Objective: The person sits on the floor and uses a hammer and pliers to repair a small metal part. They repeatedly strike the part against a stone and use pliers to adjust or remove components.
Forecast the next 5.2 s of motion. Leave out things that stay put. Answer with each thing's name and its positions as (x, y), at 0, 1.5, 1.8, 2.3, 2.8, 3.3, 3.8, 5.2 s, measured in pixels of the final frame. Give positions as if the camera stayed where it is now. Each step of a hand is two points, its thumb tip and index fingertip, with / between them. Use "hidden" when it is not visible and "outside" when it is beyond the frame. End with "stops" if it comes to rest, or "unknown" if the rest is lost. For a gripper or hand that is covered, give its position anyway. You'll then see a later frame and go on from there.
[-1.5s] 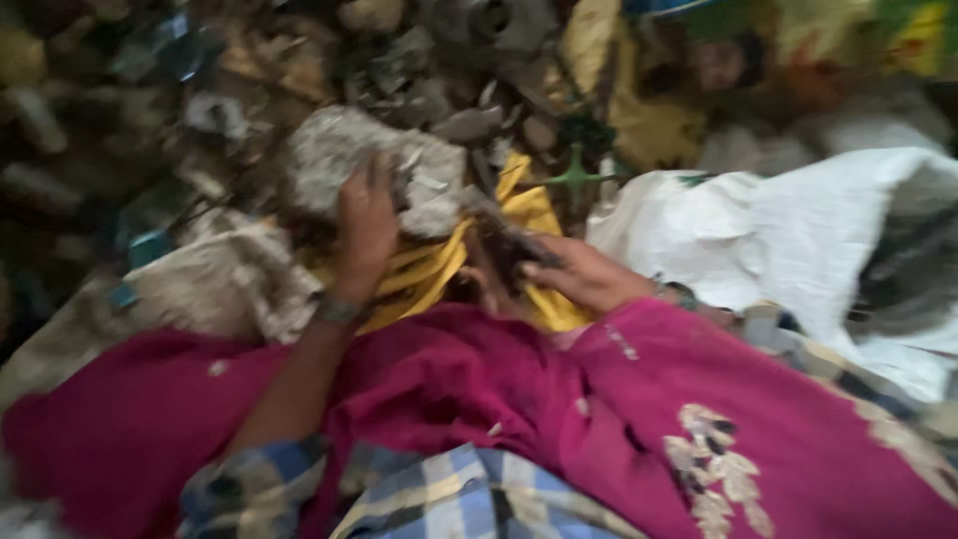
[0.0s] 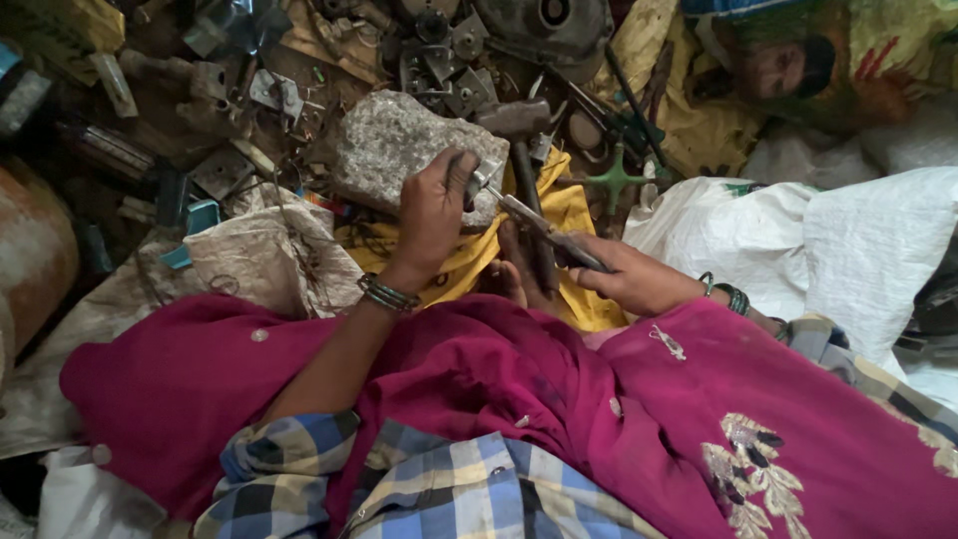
metal pliers: (551, 237) (557, 242) (558, 240) (560, 218) (556, 219) (554, 238) (550, 234) (555, 202)
small metal bracket with bolt: (482, 184) (482, 179) (483, 181) (478, 180) (469, 170) (479, 174) (475, 179) (465, 171)
left hand: (472, 154)/(474, 165) (471, 153)/(479, 166) (470, 155)/(477, 174) (466, 152)/(467, 182) (451, 145)/(461, 177) (463, 151)/(465, 154) (460, 154)/(465, 173) (451, 142)/(459, 152)
right hand: (572, 278)/(555, 240) (574, 279)/(552, 265) (575, 279)/(555, 254) (593, 240)/(587, 211) (574, 258)/(564, 220) (570, 278)/(543, 255) (561, 275)/(543, 252) (590, 221)/(580, 185)

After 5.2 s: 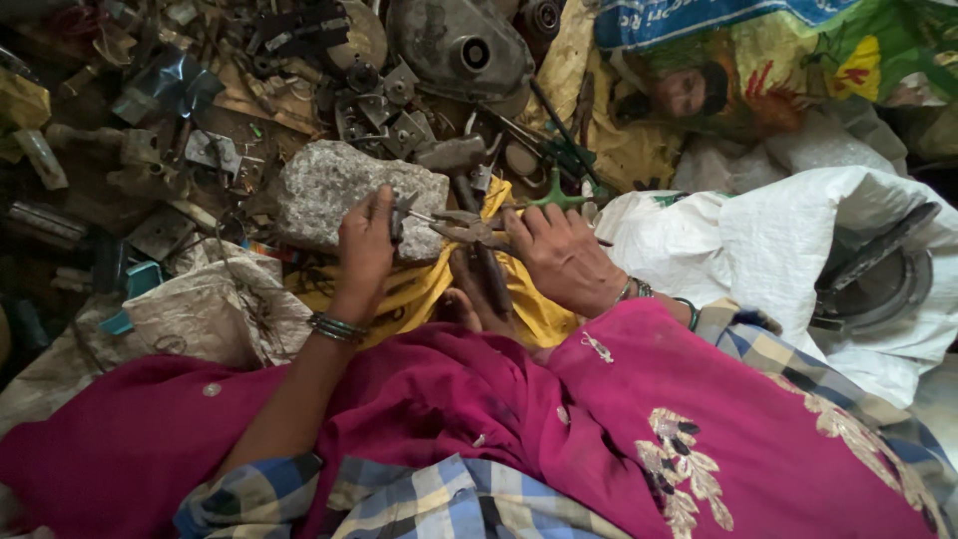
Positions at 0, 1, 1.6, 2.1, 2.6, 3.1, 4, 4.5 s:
metal pliers: (491, 232) (480, 257) (483, 257) (490, 238) (495, 257) (490, 261) stops
right hand: (526, 245)/(511, 213) (493, 287)/(479, 266) (500, 291)/(495, 265) (518, 254)/(512, 225) (505, 288)/(487, 277) (502, 289)/(482, 282) (500, 290)/(489, 279) (510, 291)/(501, 273)

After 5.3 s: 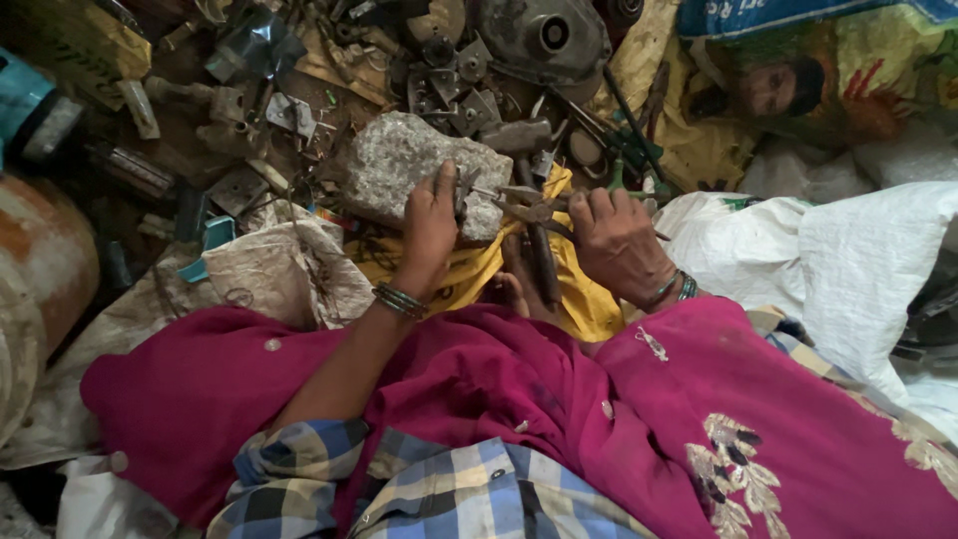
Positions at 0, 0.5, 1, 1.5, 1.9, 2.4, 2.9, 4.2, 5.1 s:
small metal bracket with bolt: (467, 187) (460, 193) (473, 181) (476, 177) (483, 184) (495, 188) (481, 183) (465, 179) (479, 181)
left hand: (450, 166)/(463, 196) (447, 169)/(469, 197) (468, 175)/(464, 186) (477, 182)/(469, 184) (484, 190)/(471, 188) (490, 188)/(459, 195) (467, 173)/(453, 189) (455, 166)/(471, 179) (479, 183)/(470, 200)
right hand: (579, 226)/(579, 201) (567, 236)/(565, 208) (539, 253)/(523, 239) (541, 248)/(520, 234) (544, 254)/(527, 231) (553, 267)/(537, 225) (545, 267)/(535, 223) (553, 249)/(545, 222) (544, 255)/(533, 243)

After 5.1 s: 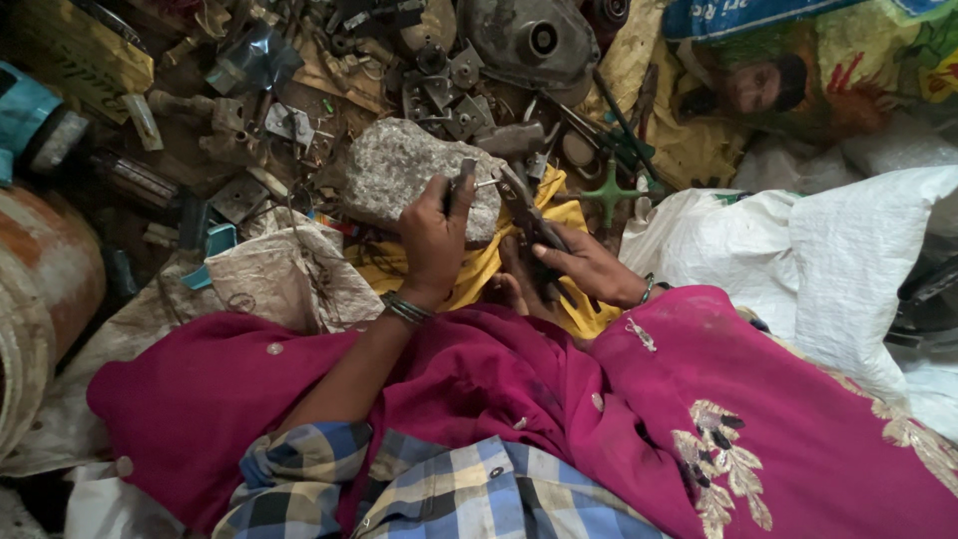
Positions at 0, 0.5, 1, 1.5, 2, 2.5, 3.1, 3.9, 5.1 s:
metal pliers: (533, 220) (537, 223) (541, 223) (553, 212) (555, 213) (552, 219) (546, 226) (559, 217) (551, 229)
small metal bracket with bolt: (470, 180) (477, 186) (473, 180) (484, 204) (499, 203) (493, 202) (496, 205) (506, 197) (507, 202)
left hand: (469, 181)/(462, 198) (481, 191)/(466, 198) (469, 174)/(473, 191) (468, 178)/(474, 217) (492, 209)/(467, 174) (504, 214)/(479, 200) (485, 204)/(488, 221) (466, 186)/(459, 180) (483, 203)/(473, 203)
right hand: (538, 250)/(528, 240) (538, 261)/(520, 234) (546, 261)/(540, 225) (572, 221)/(570, 199) (560, 255)/(557, 222) (560, 262)/(544, 223) (557, 271)/(545, 226) (566, 262)/(555, 225) (567, 271)/(550, 244)

